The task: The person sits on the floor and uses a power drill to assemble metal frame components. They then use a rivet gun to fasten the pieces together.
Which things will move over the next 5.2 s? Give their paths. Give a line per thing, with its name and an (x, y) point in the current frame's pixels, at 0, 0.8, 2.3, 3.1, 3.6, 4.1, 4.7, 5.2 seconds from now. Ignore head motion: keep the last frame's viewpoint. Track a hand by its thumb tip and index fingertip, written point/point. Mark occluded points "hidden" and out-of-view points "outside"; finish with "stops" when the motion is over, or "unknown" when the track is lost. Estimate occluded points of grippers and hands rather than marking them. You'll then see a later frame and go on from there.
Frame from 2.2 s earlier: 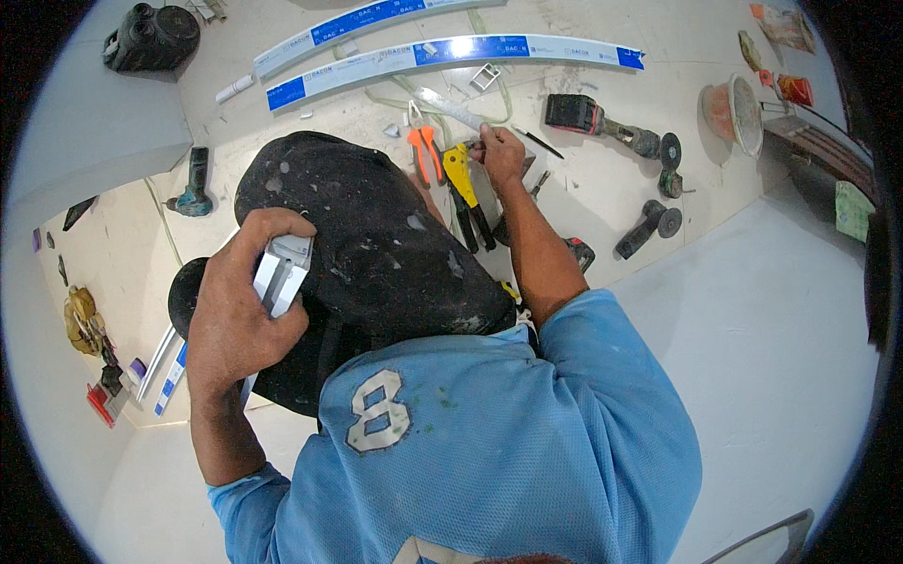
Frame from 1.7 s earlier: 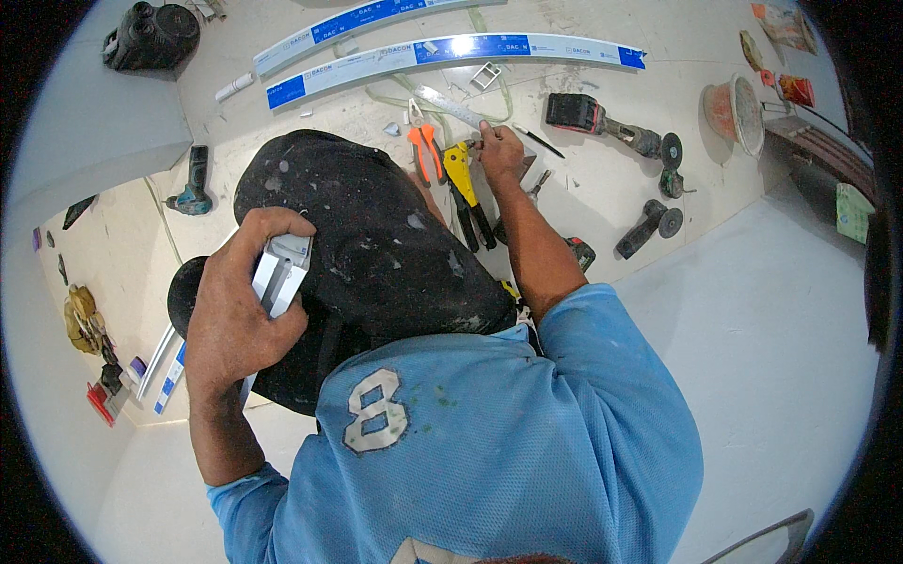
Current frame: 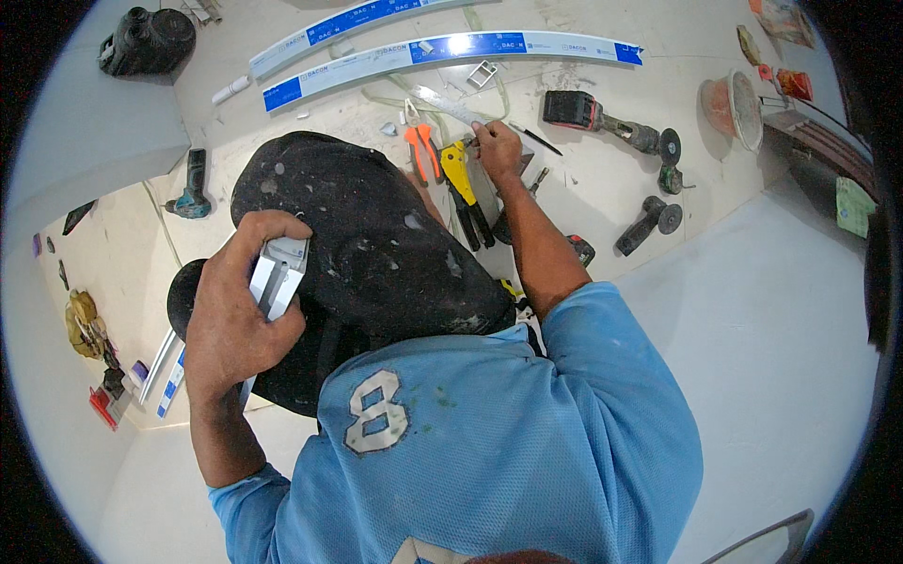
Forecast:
yellow hand rivet gun with black handles: (460, 183) (458, 180) hidden outside hidden hidden hidden hidden
aluminium frame profile with blue and white film: (277, 282) (295, 301) (308, 360) stops
left hand: (281, 313)/(298, 231) (310, 318)/(321, 244) outside outside outside outside outside unknown
right hand: (473, 124)/(476, 138) (464, 205)/(477, 192) unknown

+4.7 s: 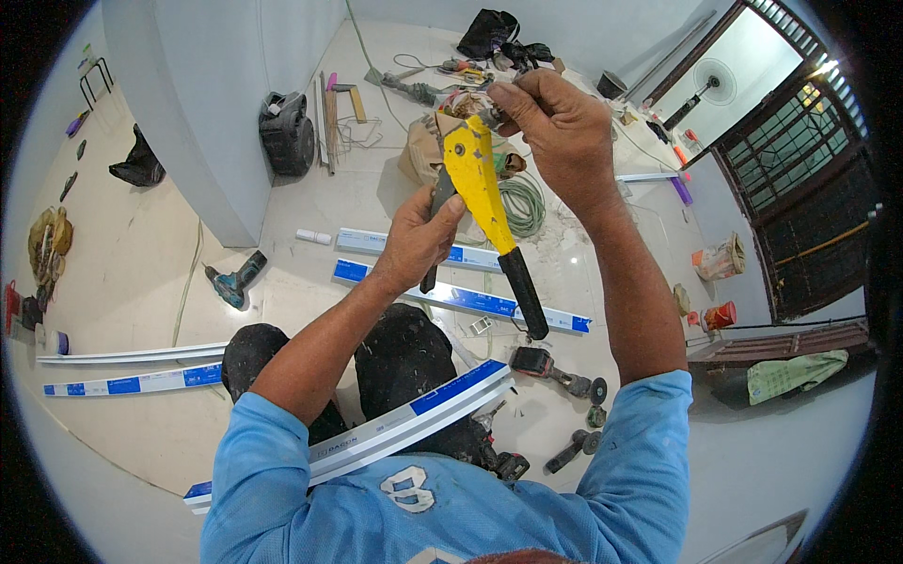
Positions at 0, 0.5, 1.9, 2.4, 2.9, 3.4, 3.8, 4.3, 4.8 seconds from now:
yellow hand rivet gun with black handles: (478, 195) (470, 162) (576, 375) (549, 386) stops
aluminium frame profile with blue and white film: (375, 436) (375, 436) (407, 426) (402, 430) (402, 431) (400, 432) (398, 432) stops
left hand: (458, 199)/(462, 205) (460, 180)/(459, 177) (472, 409)/(509, 364) (475, 411)/(498, 378) (476, 415)/(499, 383) (475, 420)/(502, 388) stops
right hand: (496, 96)/(498, 92) (477, 156)/(521, 111) (576, 411)/(574, 374) (561, 414)/(551, 385) (573, 401)/(554, 372) (580, 381)/(553, 364) (580, 378)/(550, 364) (581, 377)/(552, 363) (579, 376)/(544, 364)

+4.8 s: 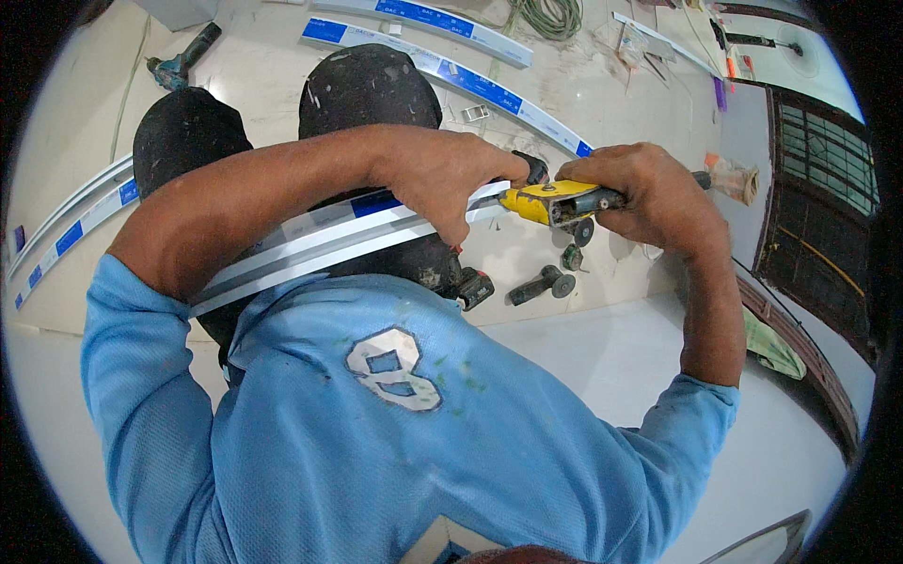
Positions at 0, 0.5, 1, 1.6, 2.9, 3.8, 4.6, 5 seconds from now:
yellow hand rivet gun with black handles: (571, 202) outside (401, 77) (370, 107) (378, 118) (373, 110) (363, 118) (366, 122)
aluminium frame profile with blue and white film: (336, 238) (226, 53) (185, 116) (213, 113) (244, 95) stops
left hand: (453, 234)/(501, 200) (350, 45)/(432, 12) (348, 106)/(376, 94) (326, 124)/(351, 115) (301, 77)/(316, 90) (319, 72)/(334, 87) (309, 80)/(324, 95) (311, 78)/(324, 91)
right hand: (608, 211)/(569, 176) (560, 21)/outside (428, 82)/(416, 72) (386, 108)/(383, 100) (358, 127)/(363, 113) (367, 126)/(389, 109) (368, 129)/(378, 119) (379, 129)/(381, 123)

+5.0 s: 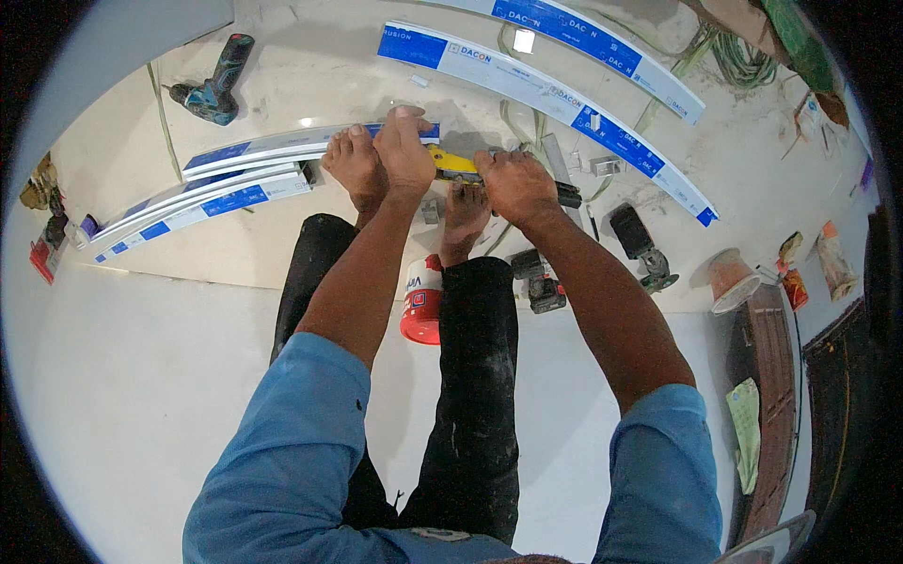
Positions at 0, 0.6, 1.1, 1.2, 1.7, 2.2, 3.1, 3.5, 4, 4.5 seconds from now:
left hand: (400, 112)/(420, 117) (407, 110)/(426, 115) (399, 111)/(421, 119) (402, 111)/(421, 119) (444, 124)/(437, 133) (448, 140)/(441, 137) (449, 149)/(440, 141) (452, 137)/(437, 139) (438, 163)/(424, 164) (465, 160)/(467, 165)
right hand: (487, 183)/(490, 169) (465, 200)/(481, 183) (491, 188)/(509, 159) (491, 194)/(505, 170) (476, 189)/(499, 164) (491, 192)/(500, 168) (500, 181)/(507, 163) (503, 174)/(509, 162) (500, 179)/(506, 163) (490, 186)/(503, 183)

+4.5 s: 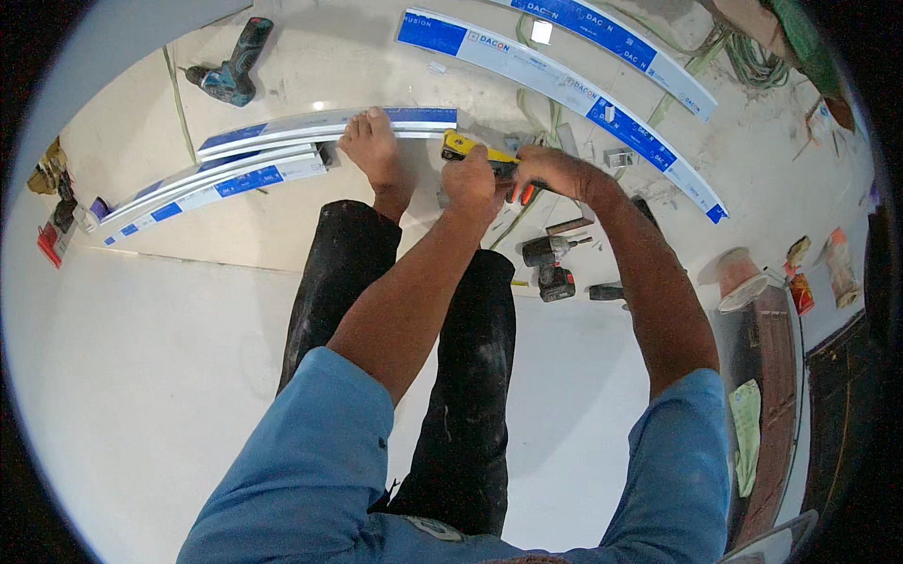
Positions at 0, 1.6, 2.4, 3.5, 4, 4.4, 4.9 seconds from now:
left hand: (482, 147)/(483, 152) (450, 137)/(483, 148) (483, 149)/(464, 150) (456, 127)/(470, 139) (469, 129)/(469, 139) (460, 125)/(484, 140) (480, 134)/(480, 138)
right hand: (505, 173)/(518, 171) (506, 143)/(516, 151) (517, 189)/(526, 156) (500, 185)/(516, 163) (523, 160)/(528, 143) (534, 144)/(532, 128) (490, 190)/(507, 187)

